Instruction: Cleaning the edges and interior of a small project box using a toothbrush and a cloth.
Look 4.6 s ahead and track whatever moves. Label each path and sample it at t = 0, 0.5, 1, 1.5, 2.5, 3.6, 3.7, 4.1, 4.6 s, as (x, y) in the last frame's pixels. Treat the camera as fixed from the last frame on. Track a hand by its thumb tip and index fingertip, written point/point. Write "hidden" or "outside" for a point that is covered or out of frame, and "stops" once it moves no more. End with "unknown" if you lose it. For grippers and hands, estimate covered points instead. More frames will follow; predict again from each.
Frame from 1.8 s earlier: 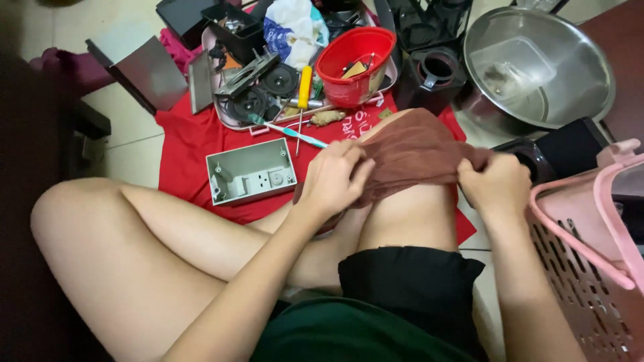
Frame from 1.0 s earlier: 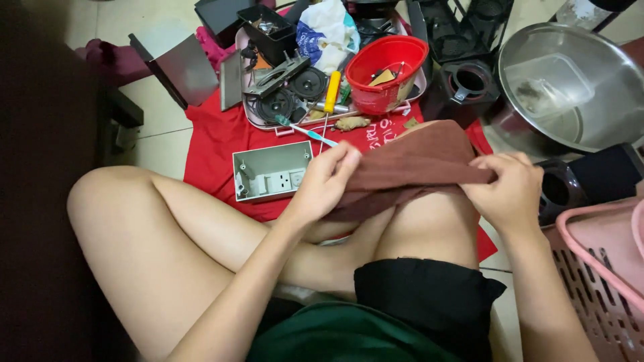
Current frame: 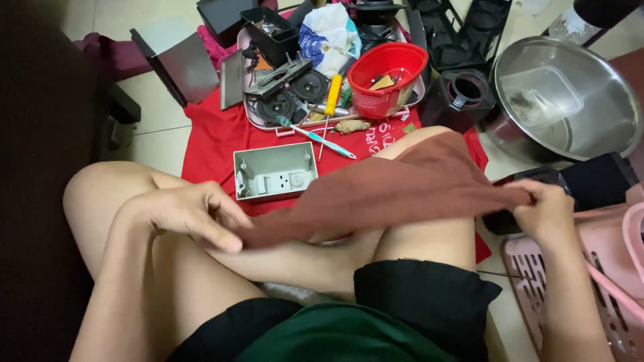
brown cloth: (392, 193) (365, 194) (368, 200) (400, 237) (376, 244) (378, 239) (377, 236) hidden hidden
left hand: (242, 232)/(248, 227) (404, 238)/(393, 224) (429, 240)/(415, 219) (436, 253)/(426, 194) (410, 264)/(389, 193) (400, 266)/(392, 193) (398, 265)/(390, 193) unknown
right hand: (515, 203)/(508, 185) (472, 189)/(457, 179) (495, 211)/(480, 209) (470, 196)/(449, 193) (364, 197)/(362, 183) (357, 156)/(366, 148) (357, 157)/(364, 152) (359, 160)/(363, 156) (355, 168)/(352, 162)

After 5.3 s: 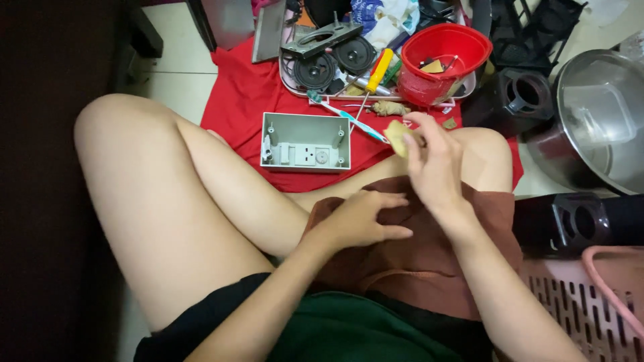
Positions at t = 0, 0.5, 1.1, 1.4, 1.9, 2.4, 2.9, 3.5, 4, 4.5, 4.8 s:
brown cloth: (415, 251) (419, 235) stops
gray plastic project box: (306, 142) (310, 148) (323, 151) (318, 147) (326, 149) stops
small tan and black sandpaper piece: (399, 138) (304, 171) (311, 172) (302, 174) (300, 176) (298, 177) (296, 178) (307, 166) (303, 174) (302, 174) (314, 168)
left hand: (410, 242)/(408, 205) (277, 134)/(278, 124) (282, 135)/(289, 122) (285, 139)/(278, 117) (290, 133)/(291, 119) (290, 137)/(289, 124) stops
right hand: (404, 136)/(400, 127) (309, 198)/(310, 179) (316, 180)/(305, 177) (305, 186)/(302, 179) (306, 183)/(299, 181) (314, 179)/(309, 180) (312, 176)/(310, 176) (314, 170)/(311, 173) (312, 175)/(311, 179) (314, 174)/(312, 178) (316, 171)/(314, 175)

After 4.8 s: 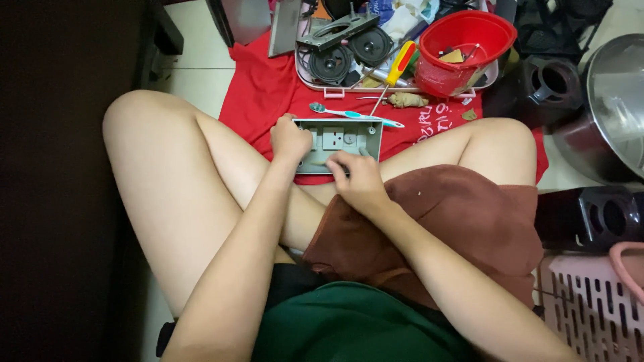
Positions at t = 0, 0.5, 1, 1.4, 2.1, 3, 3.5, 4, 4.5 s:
small tan and black sandpaper piece: (327, 160) (319, 157) (319, 154) (314, 157) (315, 159) (323, 163) (313, 169) (320, 166) (323, 162)

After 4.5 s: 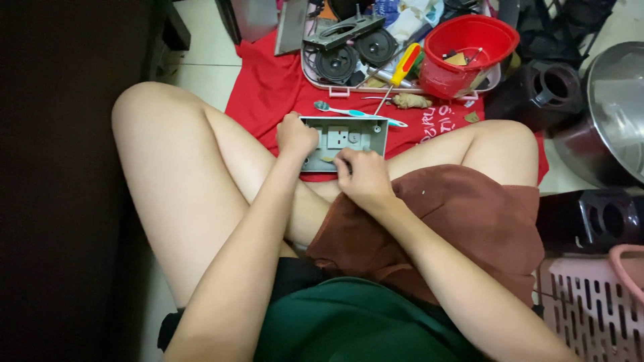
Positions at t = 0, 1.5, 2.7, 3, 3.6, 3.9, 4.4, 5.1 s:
right hand: (338, 163)/(338, 165) (330, 169)/(330, 171) (336, 167)/(337, 169) (337, 166)/(338, 168) (333, 165)/(334, 167) (336, 166)/(336, 169) (335, 164)/(336, 166) (328, 172)/(330, 178)

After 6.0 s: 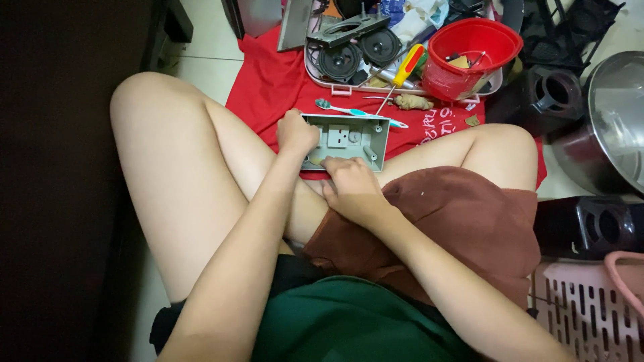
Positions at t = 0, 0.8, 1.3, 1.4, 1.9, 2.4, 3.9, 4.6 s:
small tan and black sandpaper piece: (317, 158) (317, 157) (325, 158) (324, 159) (327, 162) (324, 159) (326, 163) (334, 162)
right hand: (323, 185)/(320, 166) (320, 181)/(323, 165) (327, 179)/(332, 164) (327, 179)/(332, 166) (333, 179)/(333, 167) (329, 180)/(329, 163) (329, 182)/(332, 167) (333, 177)/(339, 169)

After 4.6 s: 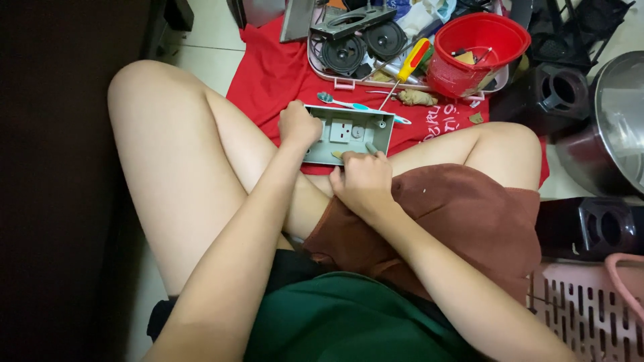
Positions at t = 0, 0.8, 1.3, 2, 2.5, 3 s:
small tan and black sandpaper piece: (338, 155) (327, 157) (324, 155) (319, 150) (325, 153) (390, 173)
left hand: (314, 121)/(306, 114) (314, 118)/(308, 112) (313, 115)/(311, 114) (313, 115)/(312, 113) (312, 116)/(312, 114) (327, 109)/(294, 86)
right hand: (336, 171)/(343, 162) (328, 171)/(332, 159) (324, 167)/(331, 158) (325, 173)/(322, 154) (325, 165)/(323, 156) (389, 178)/(386, 185)

